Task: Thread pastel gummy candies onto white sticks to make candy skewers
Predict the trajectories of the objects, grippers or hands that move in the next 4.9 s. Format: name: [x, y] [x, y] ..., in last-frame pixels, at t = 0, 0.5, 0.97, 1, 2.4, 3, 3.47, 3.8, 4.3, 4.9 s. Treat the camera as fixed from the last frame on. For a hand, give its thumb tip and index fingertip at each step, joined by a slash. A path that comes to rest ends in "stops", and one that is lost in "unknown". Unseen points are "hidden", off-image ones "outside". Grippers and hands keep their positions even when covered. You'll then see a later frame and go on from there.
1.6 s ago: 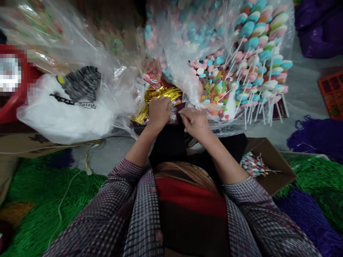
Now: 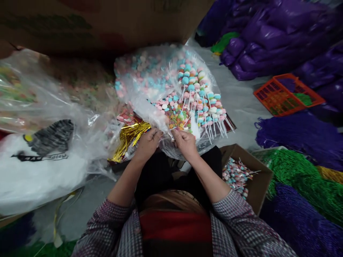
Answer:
pastel candy skewer on white stick: hidden hidden [207, 85] [208, 87] [204, 142] [205, 149] [200, 147] [198, 150] [209, 146] [202, 149]
small clear printed candy wrapper: [167, 134] [155, 137] [156, 137] [156, 136] [173, 139] [176, 145] [171, 144] [171, 144] [173, 142] [174, 142]
left hand: [162, 131]/[161, 137] [154, 125]/[155, 134] [150, 125]/[153, 134] [150, 124]/[152, 134] [166, 131]/[162, 140] [173, 141]/[170, 146] [169, 141]/[168, 141] [170, 140]/[168, 140] [167, 136]/[167, 138] [170, 138]/[171, 140]
right hand: [170, 129]/[175, 143] [203, 86]/[203, 85] [211, 89]/[208, 93] [212, 89]/[209, 94] [227, 147]/[222, 147] [228, 148]/[224, 149] [221, 155]/[218, 155] [219, 157]/[217, 158] [225, 155]/[223, 157] [224, 157]/[221, 157]

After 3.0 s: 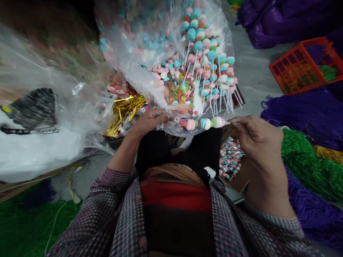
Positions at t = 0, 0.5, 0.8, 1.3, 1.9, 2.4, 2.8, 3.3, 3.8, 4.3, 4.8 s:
pastel candy skewer on white stick: [207, 124] [201, 122] [198, 125] [212, 121] [203, 124] [197, 129] [198, 122] [196, 121] [189, 122] stops
small clear printed candy wrapper: [175, 120] [169, 118] [169, 119] [171, 117] [173, 117] [175, 124] [173, 118] [181, 100] [183, 104] [183, 102] [184, 107]
left hand: [171, 115]/[168, 120] [167, 115]/[166, 115] [168, 114]/[166, 115] [165, 109]/[164, 112] [168, 112]/[169, 114] [173, 115]/[172, 119] [161, 97]/[176, 107] [181, 111]/[183, 100] [179, 93]/[190, 99] [193, 110]/[193, 109] [197, 116]/[197, 121]
right hand: [234, 122]/[228, 124] [223, 130]/[220, 131] [221, 132]/[218, 134] [229, 130]/[225, 132] [227, 132]/[223, 132] [218, 133]/[216, 135] [215, 134]/[212, 136] [211, 133]/[207, 134] [199, 138]/[195, 135] [189, 138]/[184, 142] [188, 138]/[182, 140]

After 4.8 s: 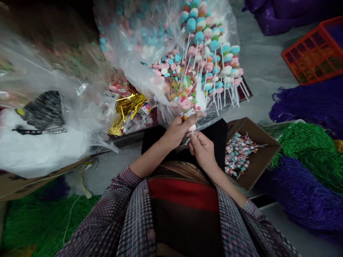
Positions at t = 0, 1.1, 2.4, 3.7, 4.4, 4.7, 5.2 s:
pastel candy skewer on white stick: [189, 117] [182, 112] [182, 114] [185, 115] [187, 117] [183, 118] [183, 117]
small clear printed candy wrapper: [184, 102] [174, 97] [169, 99] [182, 111] [184, 114] [180, 115] [181, 114]
left hand: [198, 111]/[199, 116] [192, 96]/[191, 109] [192, 101]/[191, 115] [177, 107]/[170, 93] [176, 105]/[172, 101] [170, 107]/[170, 98] [169, 108]/[168, 100]
right hand: [191, 135]/[185, 137] [193, 132]/[192, 131] [189, 129]/[185, 128] [193, 131]/[190, 130] [195, 132]/[193, 129] [193, 132]/[190, 130] [188, 134]/[188, 131]

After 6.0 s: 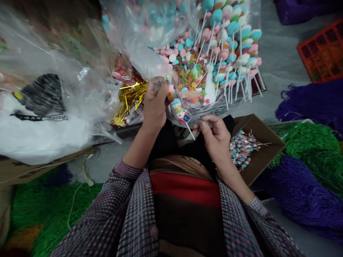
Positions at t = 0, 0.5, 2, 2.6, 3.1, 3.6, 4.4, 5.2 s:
pastel candy skewer on white stick: [177, 106] [183, 109] [185, 143] [188, 140] [191, 138] [193, 132] [199, 116] [198, 123]
small clear printed candy wrapper: [176, 102] [182, 107] [186, 140] [188, 137] [190, 135] [192, 130] [201, 114] [200, 121]
left hand: [168, 79]/[166, 83] [178, 85]/[177, 89] [187, 128]/[181, 119] [190, 120]/[187, 120] [185, 119]/[186, 121] [186, 112]/[184, 112] [187, 129]/[191, 129] [176, 132]/[184, 123]
right hand: [198, 125]/[197, 120] [195, 126]/[189, 126] [193, 157]/[190, 160] [195, 150]/[191, 152] [201, 144]/[198, 147] [207, 137]/[205, 140] [192, 138]/[188, 140] [223, 113]/[220, 109]

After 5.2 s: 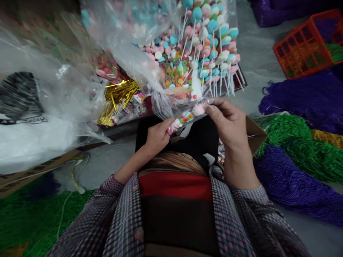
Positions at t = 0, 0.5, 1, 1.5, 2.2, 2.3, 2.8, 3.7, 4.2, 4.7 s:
pastel candy skewer on white stick: [186, 118] [184, 119] [184, 119] [184, 117] [182, 121] [181, 123] [181, 125] [185, 113] [176, 82] [187, 89]
small clear printed candy wrapper: [188, 116] [186, 117] [186, 118] [185, 115] [183, 119] [182, 121] [182, 123] [187, 111] [177, 78] [188, 86]
left hand: [166, 129]/[173, 119] [167, 132]/[174, 122] [169, 133]/[176, 125] [170, 131]/[176, 124] [173, 133]/[181, 123] [173, 133]/[181, 123] [172, 134]/[180, 126] [172, 124]/[180, 112] [166, 102]/[171, 86] [178, 104]/[181, 89]
right hand: [207, 106]/[204, 103] [200, 109]/[200, 104] [201, 109]/[201, 104] [200, 108]/[198, 99] [195, 112]/[189, 106] [194, 112]/[188, 109] [193, 115]/[188, 114] [204, 104]/[208, 88] [180, 120]/[180, 109] [171, 124]/[173, 128]

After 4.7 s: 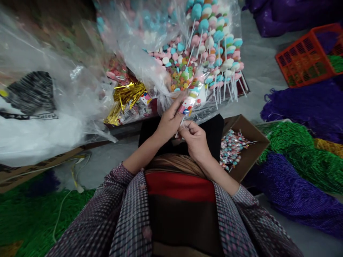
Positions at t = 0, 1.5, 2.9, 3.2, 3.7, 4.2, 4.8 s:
pastel candy skewer on white stick: [193, 93] [169, 103] [58, 89] [62, 89] [69, 90] [82, 91] [84, 91]
small clear printed candy wrapper: [195, 90] [169, 100] [53, 87] [57, 88] [65, 88] [79, 89] [81, 89]
left hand: [183, 106]/[188, 92] [177, 111]/[179, 118] [78, 97]/[92, 106] [78, 99]/[90, 105] [81, 99]/[94, 105] [89, 101]/[100, 104] [94, 102]/[102, 104]
right hand: [177, 125]/[178, 129] [190, 118]/[189, 118] [120, 103]/[117, 104] [121, 99]/[121, 103] [126, 88]/[129, 92] [126, 80]/[131, 86] [136, 85]/[138, 89]

